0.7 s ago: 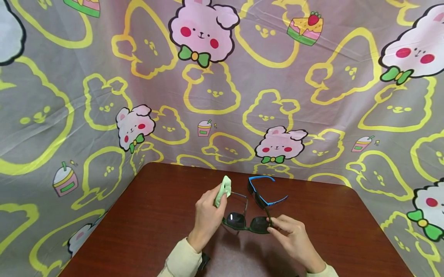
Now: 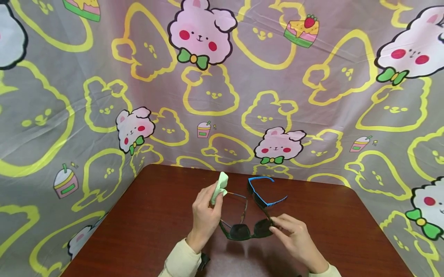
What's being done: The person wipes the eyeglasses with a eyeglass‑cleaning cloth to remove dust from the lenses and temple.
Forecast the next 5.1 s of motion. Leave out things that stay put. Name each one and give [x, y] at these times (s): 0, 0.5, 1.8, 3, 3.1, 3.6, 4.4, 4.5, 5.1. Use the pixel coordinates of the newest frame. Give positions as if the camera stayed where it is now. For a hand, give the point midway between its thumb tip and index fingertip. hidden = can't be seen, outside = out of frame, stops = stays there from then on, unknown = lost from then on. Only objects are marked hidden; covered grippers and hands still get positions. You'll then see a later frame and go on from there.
light green cleaning cloth: [220, 187] [214, 187] [257, 210] [252, 213] [252, 214] [248, 212] [242, 209] stops
dark green-framed sunglasses: [251, 232] [259, 237] [263, 242] [266, 248] [266, 250] [268, 249] [271, 253] stops
left hand: [220, 187] [214, 188] [258, 219] [252, 216] [252, 216] [248, 214] [241, 211] stops
right hand: [269, 226] [272, 220] [262, 220] [260, 222] [261, 223] [265, 223] [273, 224] stops

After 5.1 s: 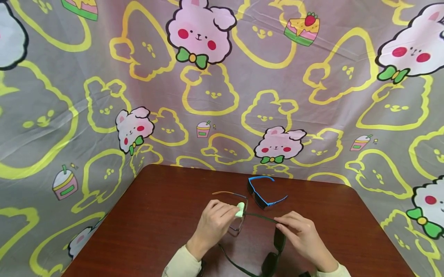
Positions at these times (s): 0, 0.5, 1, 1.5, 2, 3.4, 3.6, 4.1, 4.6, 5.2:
light green cleaning cloth: [240, 209] [238, 209] [222, 203] [209, 206] [208, 203] [204, 207] [203, 207] [204, 208] [205, 208] [209, 209]
dark green-framed sunglasses: [275, 253] [277, 252] [297, 244] [319, 236] [334, 229] [338, 219] [338, 217] [338, 214] stops
left hand: [240, 213] [237, 212] [222, 205] [209, 205] [206, 204] [202, 202] [201, 201] [203, 205] [203, 205] [207, 205]
right hand: [275, 224] [278, 224] [303, 217] [335, 213] [359, 214] stops

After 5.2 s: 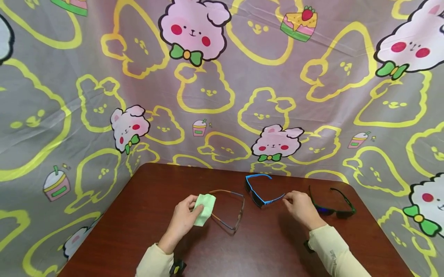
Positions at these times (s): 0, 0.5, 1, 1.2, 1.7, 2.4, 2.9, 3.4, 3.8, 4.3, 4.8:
light green cleaning cloth: [205, 209] [206, 209] [206, 209] [206, 209] [206, 211] [208, 212] [213, 212] [219, 208] [225, 204] [232, 198] [238, 197]
blue-framed sunglasses: [254, 193] [254, 193] [253, 193] [254, 193] [255, 193] [258, 194] [260, 201] [259, 206] stops
left hand: [203, 204] [205, 205] [205, 206] [204, 205] [204, 206] [208, 206] [214, 205] [220, 201] [225, 198] [232, 200] [234, 205]
right hand: [284, 201] [266, 204] [263, 205] [263, 204] [264, 199] [278, 202] [285, 209] [285, 213] [282, 217] stops

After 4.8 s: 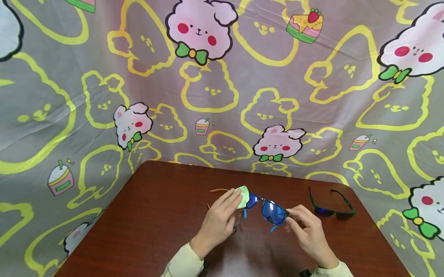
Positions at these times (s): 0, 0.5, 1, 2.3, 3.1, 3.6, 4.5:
light green cleaning cloth: [241, 196] [243, 199] [245, 201] [246, 202] [254, 209] [261, 215] [265, 217]
blue-framed sunglasses: [261, 205] [260, 206] [259, 207] [259, 209] [265, 214] [254, 212] [255, 214]
left hand: [236, 204] [243, 204] [244, 204] [249, 210] [263, 219] [272, 225] [273, 227]

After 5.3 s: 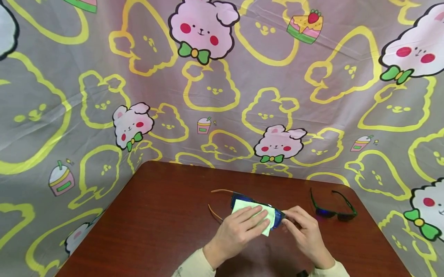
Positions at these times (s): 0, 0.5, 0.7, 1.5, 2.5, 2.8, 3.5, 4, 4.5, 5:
light green cleaning cloth: [257, 214] [241, 197] [239, 194] [234, 193] [234, 198] [234, 199] [234, 200] [235, 200] [232, 197] [231, 196]
left hand: [265, 224] [244, 201] [235, 197] [232, 194] [233, 196] [234, 198] [232, 201] [234, 197] [231, 197] [230, 196]

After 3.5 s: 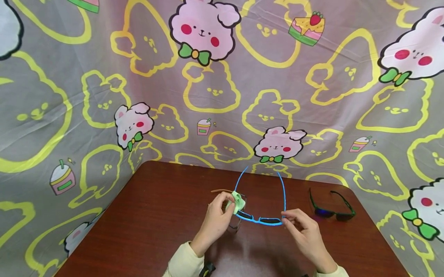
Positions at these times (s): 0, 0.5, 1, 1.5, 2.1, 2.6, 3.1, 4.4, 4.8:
light green cleaning cloth: [237, 202] [237, 202] [234, 199] [233, 199] [227, 199] [234, 203] [242, 211] [249, 217] [250, 219]
left hand: [234, 204] [236, 200] [233, 199] [232, 198] [230, 199] [233, 203] [239, 214] [249, 219] [249, 223]

